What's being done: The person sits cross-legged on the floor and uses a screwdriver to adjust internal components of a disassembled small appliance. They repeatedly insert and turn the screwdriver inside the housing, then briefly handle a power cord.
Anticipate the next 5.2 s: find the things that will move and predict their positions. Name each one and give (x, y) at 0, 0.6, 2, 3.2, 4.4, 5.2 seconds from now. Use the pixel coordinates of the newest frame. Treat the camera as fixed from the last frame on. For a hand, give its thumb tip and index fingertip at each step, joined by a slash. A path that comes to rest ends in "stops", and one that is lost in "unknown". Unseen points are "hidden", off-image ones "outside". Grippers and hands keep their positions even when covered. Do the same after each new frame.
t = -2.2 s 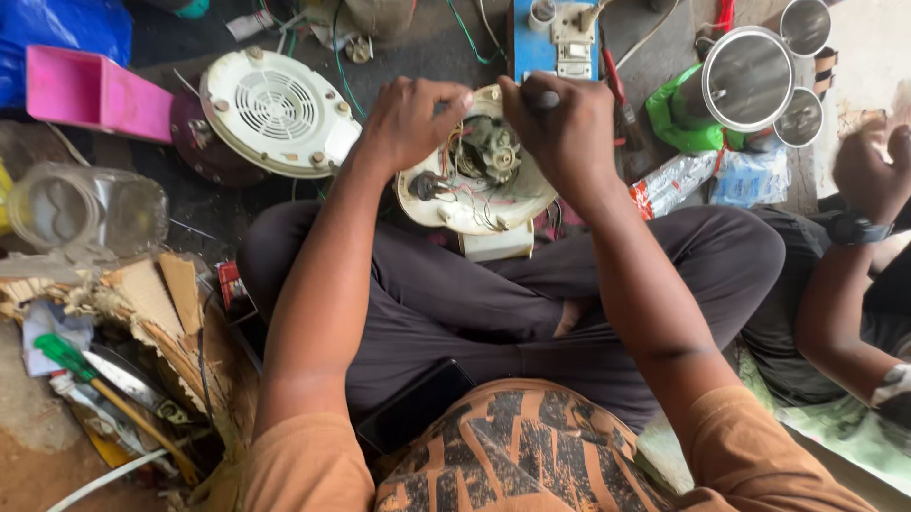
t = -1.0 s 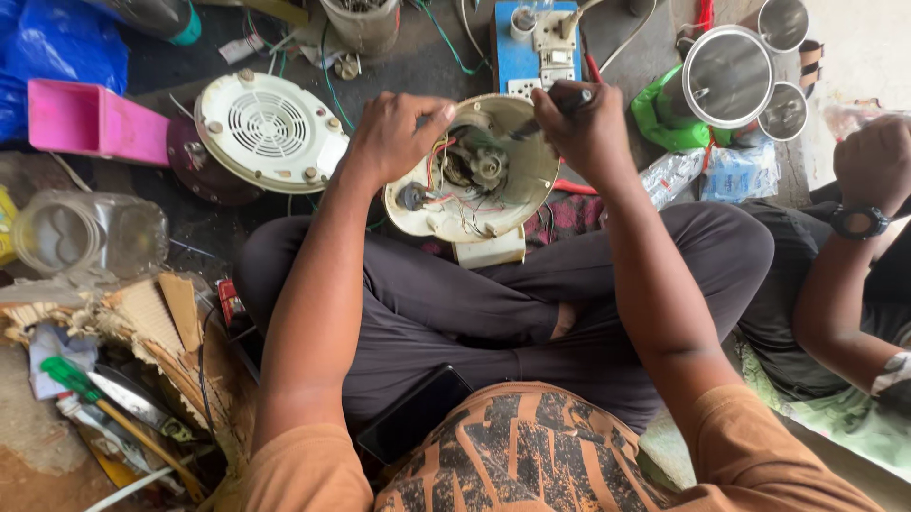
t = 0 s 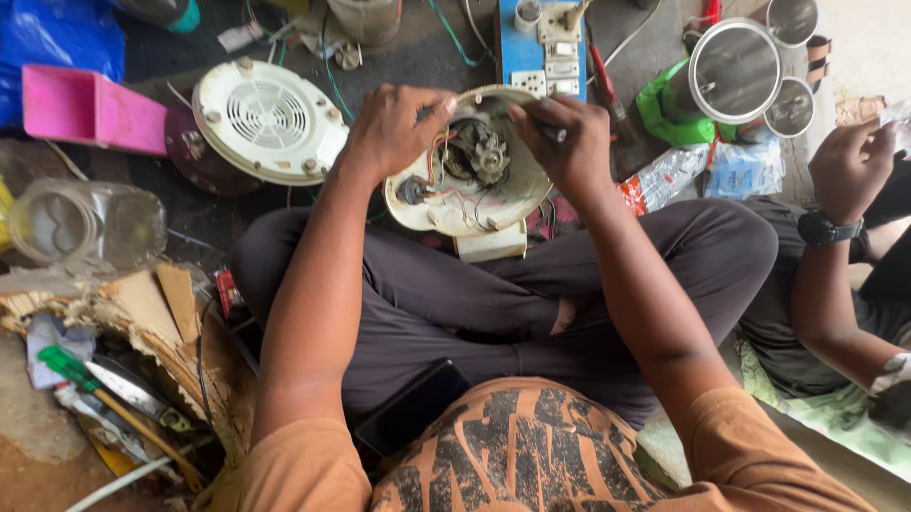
cream mixer grinder housing with motor: (471, 162) (468, 161) (437, 112) (447, 132) (466, 157) (475, 159)
small black-handled brush: (538, 125) (539, 131) (522, 148) (543, 102) (532, 160) (547, 163)
left hand: (451, 103)/(452, 99) (444, 102)/(442, 98) (463, 99)/(416, 91) (384, 12)/(399, 42) (462, 107)/(443, 92) (470, 111)/(452, 97)
right hand: (513, 112)/(522, 112) (523, 122)/(530, 126) (500, 152)/(503, 147) (515, 99)/(533, 112) (523, 140)/(519, 155) (534, 162)/(540, 168)

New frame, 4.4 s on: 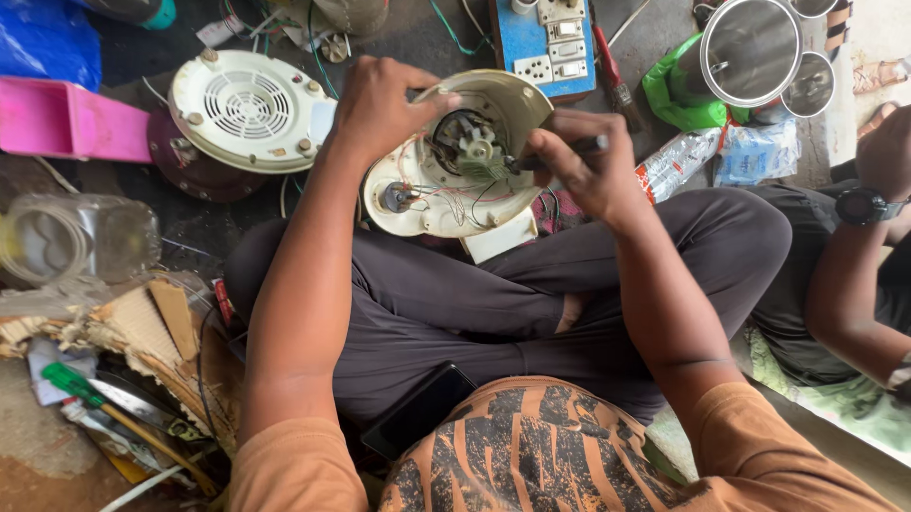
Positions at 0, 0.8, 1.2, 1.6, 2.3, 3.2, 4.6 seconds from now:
small black-handled brush: (532, 159) (548, 160) (552, 164) (565, 152) (550, 140) (525, 130) (478, 178)
right hand: (522, 139)/(518, 154) (534, 160)/(541, 165) (516, 159)/(542, 169) (534, 130)/(555, 147) (513, 135)/(534, 144) (516, 142)/(518, 132) (461, 189)/(462, 181)

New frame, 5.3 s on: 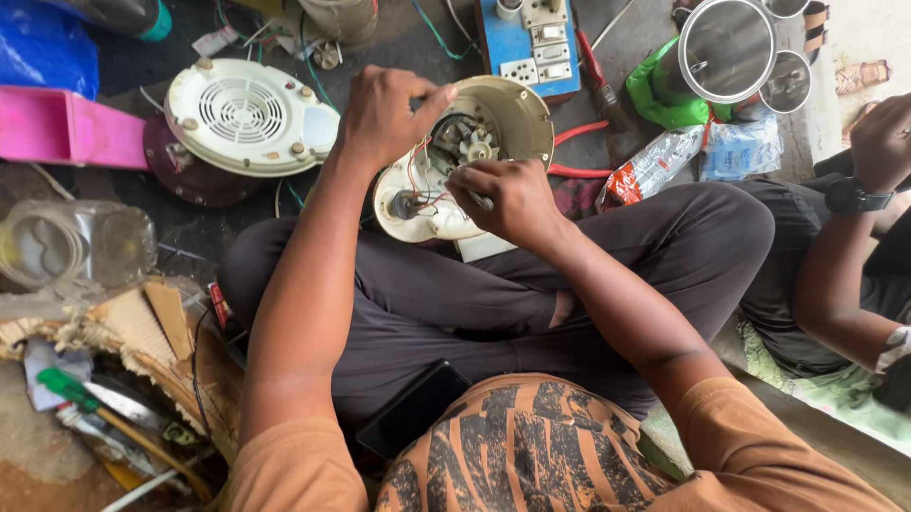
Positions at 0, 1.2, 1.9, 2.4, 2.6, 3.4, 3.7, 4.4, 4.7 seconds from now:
small black-handled brush: (470, 193) (451, 208) (461, 208) (457, 205) (465, 178) (500, 170) (455, 229) (471, 206) (512, 179)
right hand: (455, 191)/(458, 186) (440, 200)/(436, 183) (444, 203)/(444, 183) (446, 196)/(461, 198) (453, 183)/(457, 176) (477, 166)/(487, 169) (454, 238)/(456, 232) (478, 215)/(472, 203) (497, 190)/(496, 181)

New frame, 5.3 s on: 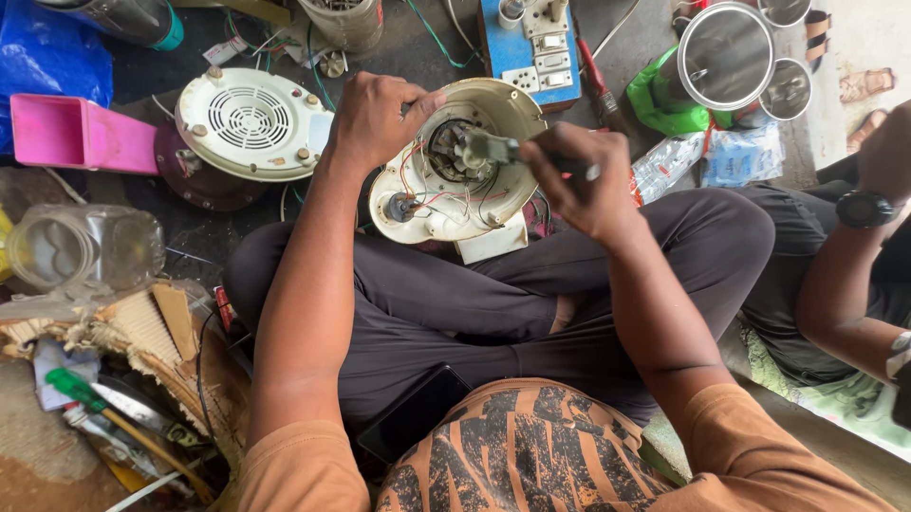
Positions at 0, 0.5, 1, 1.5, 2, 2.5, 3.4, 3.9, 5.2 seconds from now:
small black-handled brush: (530, 154) (535, 160) (519, 162) (530, 131) (507, 103) (494, 131) (534, 127) (525, 138) (540, 125)
right hand: (518, 155)/(528, 163) (505, 150)/(524, 159) (513, 142)/(524, 163) (523, 136)/(525, 137) (477, 103)/(499, 107) (484, 145)/(485, 121) (504, 128)/(507, 117) (504, 137)/(509, 125) (517, 130)/(522, 123)

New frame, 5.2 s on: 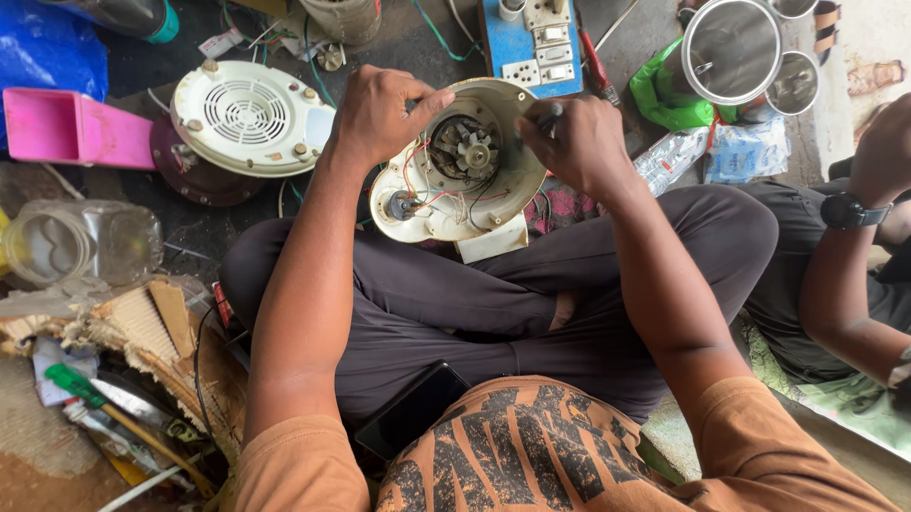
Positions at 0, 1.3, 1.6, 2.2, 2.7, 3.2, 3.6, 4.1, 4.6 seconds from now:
small black-handled brush: (541, 119) (520, 123) (525, 135) (506, 129) (480, 124) (465, 120) (458, 124) (459, 154) (472, 160)
left hand: (451, 98)/(434, 97) (447, 98)/(436, 92) (446, 99)/(436, 91) (448, 99)/(437, 94) (447, 98)/(436, 92) (451, 95)/(441, 89) (453, 85)/(434, 95) (452, 84)/(424, 101) (442, 75)/(418, 93)
right hand: (517, 124)/(522, 117) (502, 130)/(507, 120) (509, 141)/(512, 124) (501, 137)/(507, 122) (472, 129)/(472, 113) (457, 132)/(457, 113) (466, 133)/(465, 113) (450, 162)/(449, 149) (465, 163)/(470, 155)

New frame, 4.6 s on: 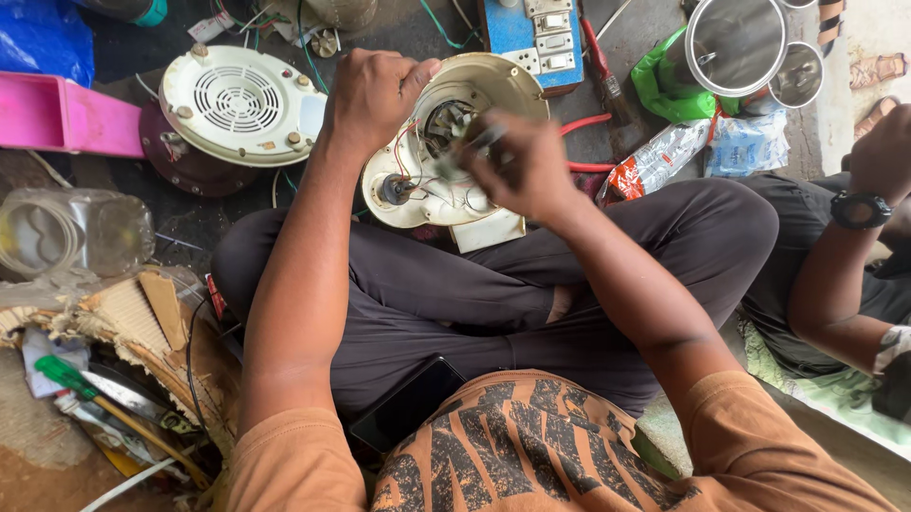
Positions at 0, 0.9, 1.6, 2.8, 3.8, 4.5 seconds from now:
cream mixer grinder housing with motor: (455, 141) (454, 144) (454, 145) (450, 134) (412, 82) (401, 96)
small black-handled brush: (470, 151) (539, 142) (546, 145) (536, 91) (512, 105) (510, 81)
left hand: (439, 63)/(415, 81) (442, 67)/(415, 86) (446, 69)/(416, 91) (422, 49)/(434, 62) (440, 102)/(388, 78) outside/(351, 3)
right hand: (462, 154)/(467, 146) (523, 151)/(521, 145) (525, 146)/(536, 144) (526, 92)/(524, 76) (497, 116)/(504, 96) (490, 75)/(496, 61)

